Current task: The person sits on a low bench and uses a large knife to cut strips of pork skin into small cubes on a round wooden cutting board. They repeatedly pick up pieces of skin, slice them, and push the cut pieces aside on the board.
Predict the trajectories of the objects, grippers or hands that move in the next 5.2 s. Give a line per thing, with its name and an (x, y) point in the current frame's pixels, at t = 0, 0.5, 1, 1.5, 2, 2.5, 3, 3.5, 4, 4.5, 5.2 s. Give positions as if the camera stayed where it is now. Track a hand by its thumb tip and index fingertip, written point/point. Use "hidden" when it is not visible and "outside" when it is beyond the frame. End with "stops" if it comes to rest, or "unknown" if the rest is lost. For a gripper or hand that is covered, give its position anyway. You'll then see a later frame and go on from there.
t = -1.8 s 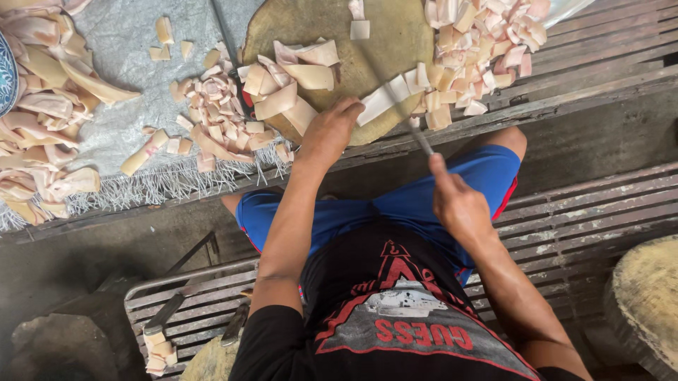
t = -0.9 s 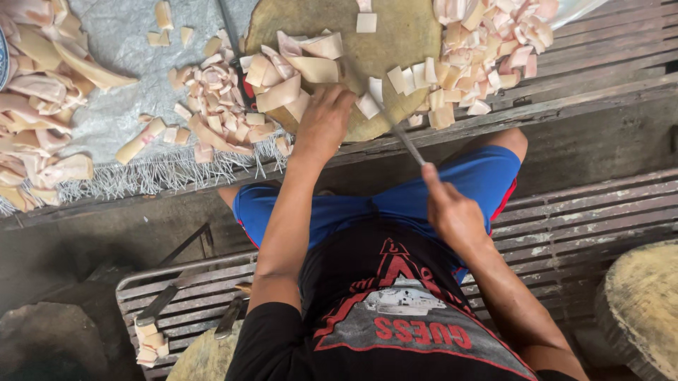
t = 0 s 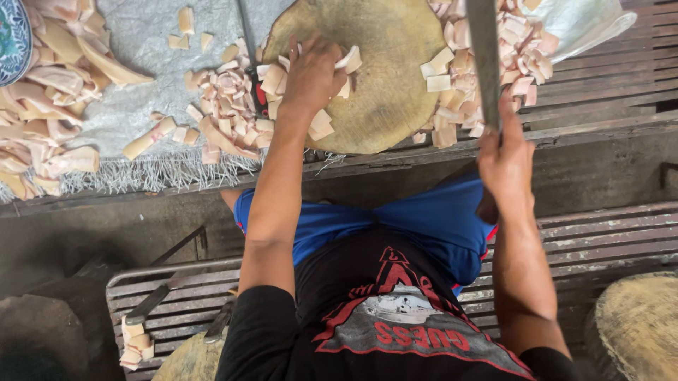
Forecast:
large knife: (487, 85) (457, 107) (424, 113) (412, 126) (412, 130) (430, 111) (455, 106) (505, 111) (506, 112) (502, 111) (406, 119)
short pork skin strip: (347, 60) (400, 107) (391, 113) (391, 118) (387, 116) hidden hidden hidden hidden hidden hidden
tapered pork skin strip: (343, 87) (343, 87) (343, 87) (343, 87) (343, 87) (342, 73) (402, 106) (403, 106) (398, 109) (394, 108) (390, 112)
left hand: (341, 69)/(338, 56) (391, 132)/(394, 108) (375, 135)/(381, 120) (384, 121)/(378, 110) (380, 119)/(368, 108) (323, 80)/(325, 62) (399, 119)/(396, 88) (380, 123)/(374, 108) (373, 118)/(368, 112) (374, 114)/(371, 106) (378, 114)/(375, 108)
right hand: (490, 133)/(503, 99) (471, 179)/(487, 147) (454, 184)/(457, 154) (443, 197)/(447, 166) (448, 199)/(450, 168) (464, 179)/(465, 150) (465, 167)/(478, 136) (477, 184)/(497, 157) (479, 188)/(500, 161) (474, 186)/(495, 160) (440, 191)/(446, 161)

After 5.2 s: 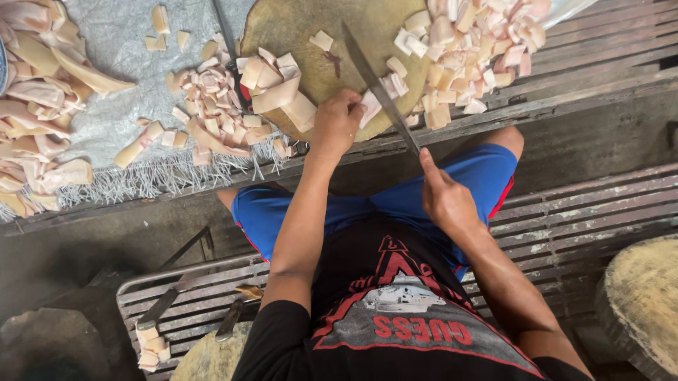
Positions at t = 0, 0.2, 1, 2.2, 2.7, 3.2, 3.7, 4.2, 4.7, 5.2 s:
large knife: (391, 109) (411, 100) (388, 142) (416, 93) (406, 92) (404, 110) (404, 96) (399, 107) (396, 112) (452, 55)
curved pork skin strip: (275, 96) (275, 96) (281, 82) (372, 105) (369, 105) (363, 114) (362, 112) (362, 113) (359, 115) hidden
left hand: (363, 106)/(359, 100) (362, 107)/(357, 105) (288, 103)/(281, 79) (335, 120)/(340, 110) (344, 140)/(345, 128) (341, 137)/(340, 121) (350, 132)/(346, 117) (359, 124)/(354, 112) (340, 120)/(334, 110) (306, 98)/(298, 89)
right hand: (432, 179)/(435, 149) (448, 180)/(454, 151) (441, 198)/(436, 168) (454, 174)/(456, 142) (447, 178)/(450, 148) (444, 185)/(444, 154) (443, 184)/(447, 156) (439, 186)/(442, 158) (439, 197)/(439, 168) (468, 124)/(472, 91)

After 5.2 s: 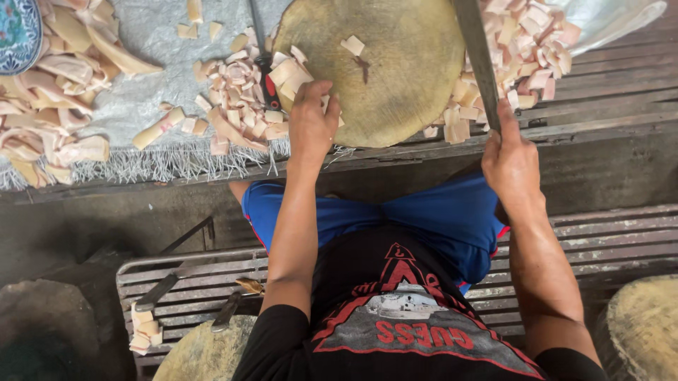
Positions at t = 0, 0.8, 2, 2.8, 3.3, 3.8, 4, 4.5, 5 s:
large knife: (482, 66) (273, 69) (338, 54) (274, 90) outside (441, 43) (309, 122) (586, 36) (515, 38)
honing steel with red and black handle: (260, 42) (270, 58) (295, 62) (334, 51) (397, 59) (380, 62) (352, 56) (391, 69) (412, 81)
left hand: (333, 94)/(326, 84) (272, 74)/(265, 67) (263, 137)/(265, 132) (277, 171)/(285, 174) (321, 139)/(322, 126) (323, 144)/(322, 137) (307, 147)/(314, 143) (324, 165)/(324, 156) (343, 160)/(344, 151)
right hand: (490, 136)/(498, 104) (315, 115)/(301, 104) (358, 157)/(353, 149) (389, 125)/(394, 109) (421, 114)/(419, 119) (415, 143)/(414, 141) (391, 176)/(392, 164) (517, 94)/(520, 90) (450, 147)/(453, 144)

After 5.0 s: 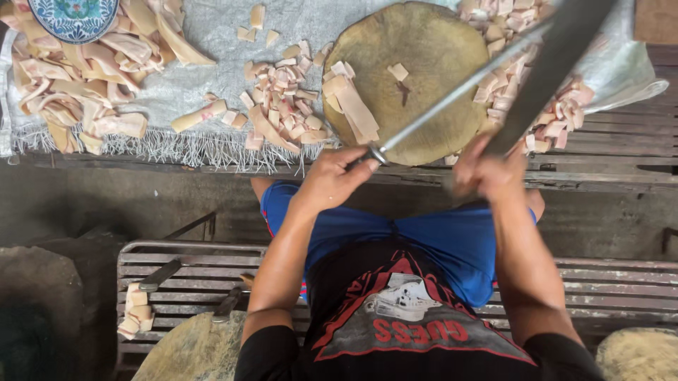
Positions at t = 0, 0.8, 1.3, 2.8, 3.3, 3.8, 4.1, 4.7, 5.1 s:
large knife: (543, 79) (403, 107) (490, 107) (506, 121) (517, 118) (514, 117) (473, 116) (493, 121) (468, 121)
honing steel with red and black handle: (443, 104) (298, 55) (300, 64) stops
long flat pork skin strip: (355, 109) (355, 109) (355, 109) (423, 92) (443, 124) (440, 129) (441, 127) (437, 128) (435, 126)
left hand: (376, 161)/(376, 155) (328, 118)/(327, 84) (368, 87)/(376, 85) (402, 98)/(401, 85) (412, 146)/(415, 121) (410, 142)/(414, 125) (415, 144)/(417, 125) (423, 139)/(422, 124) (424, 141)/(423, 126)
right hand: (470, 169)/(473, 166) (427, 162)/(423, 162) (490, 157)/(489, 147) (509, 179)/(520, 151) (512, 189)/(535, 167) (509, 193)/(529, 167) (487, 195)/(495, 165) (493, 197)/(511, 172) (484, 203)/(495, 175)

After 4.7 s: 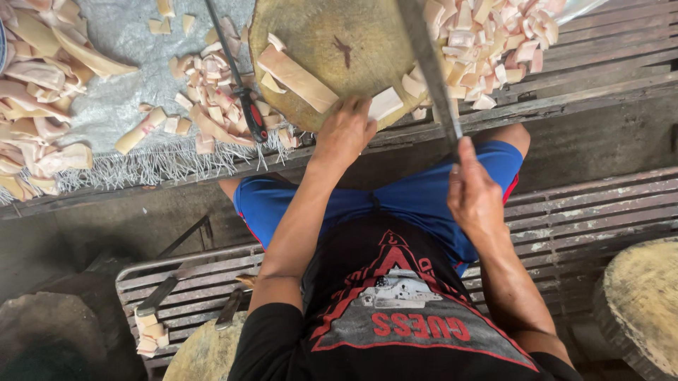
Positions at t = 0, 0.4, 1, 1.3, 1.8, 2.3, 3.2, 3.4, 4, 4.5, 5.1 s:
large knife: (438, 85) (409, 92) (404, 118) (427, 74) (454, 82) (444, 80) (432, 87) (407, 90) (424, 82) (410, 86) (431, 91)
long flat pork skin strip: (298, 79) (298, 79) (294, 77) (283, 72) (357, 57) (382, 105) (374, 102) (368, 105) (371, 105) (370, 102) (364, 102)
left hand: (371, 119)/(366, 102) (374, 120)/(368, 104) (341, 104)/(314, 75) (325, 93)/(309, 66) (332, 55)/(322, 32) (360, 106)/(351, 92) (355, 111)/(350, 102) (352, 110)/(351, 102) (361, 106)/(356, 96) (365, 104)/(360, 93) (358, 110)/(348, 97)
right hand: (455, 168)/(466, 140) (446, 177)/(448, 147) (445, 194)/(445, 164) (455, 147)/(458, 116) (465, 142)/(477, 107) (461, 158)/(473, 126) (453, 175)/(458, 143) (444, 167)/(446, 139) (452, 168)/(461, 139) (447, 173)/(450, 144) (451, 181)/(462, 157)

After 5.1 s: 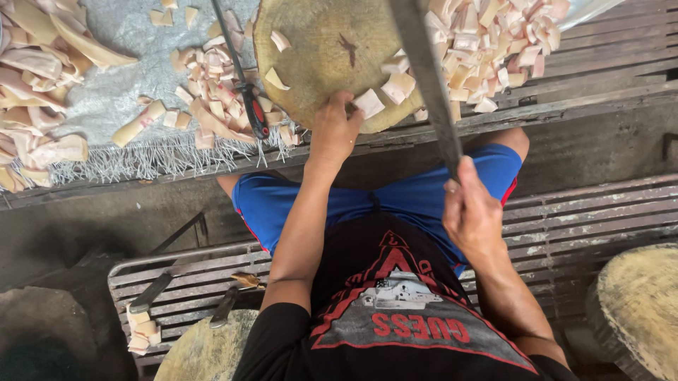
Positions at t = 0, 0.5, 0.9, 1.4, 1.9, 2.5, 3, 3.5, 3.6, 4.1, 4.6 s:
large knife: (434, 95) (408, 103) (437, 66) (368, 64) (381, 32) stops
pink pork skin scraps: (214, 124) (214, 124) (214, 124) (214, 124) (218, 112) (192, 139) (71, 128) hidden hidden hidden hidden
narrow yellowish pork skin strip: (139, 123) (139, 123) (139, 123) (139, 123) (139, 123) (133, 128) (110, 54) hidden hidden hidden hidden
handful of pork skin strips: hidden hidden hidden hidden hidden hidden hidden (57, 87) (60, 84) (55, 79) (176, 35)
left hand: (361, 112)/(351, 98) (347, 109)/(343, 102) (347, 102)/(342, 88) (245, 113)/(215, 102) (226, 129)/(181, 125) (164, 141)/(159, 132) (66, 119)/(57, 128) (40, 79)/(15, 92) (45, 77)/(22, 90) (52, 79)/(54, 77) (152, 40)/(151, 22)
right hand: (452, 185)/(465, 162) (445, 187)/(447, 159) (460, 136)/(457, 109) (375, 100)/(367, 63) (225, 134)/(211, 113) (137, 129)/(113, 118) (59, 35)/(77, 41) (45, 69)/(55, 61) (47, 74)/(56, 65) (63, 79)/(57, 63) (202, 52)/(186, 23)

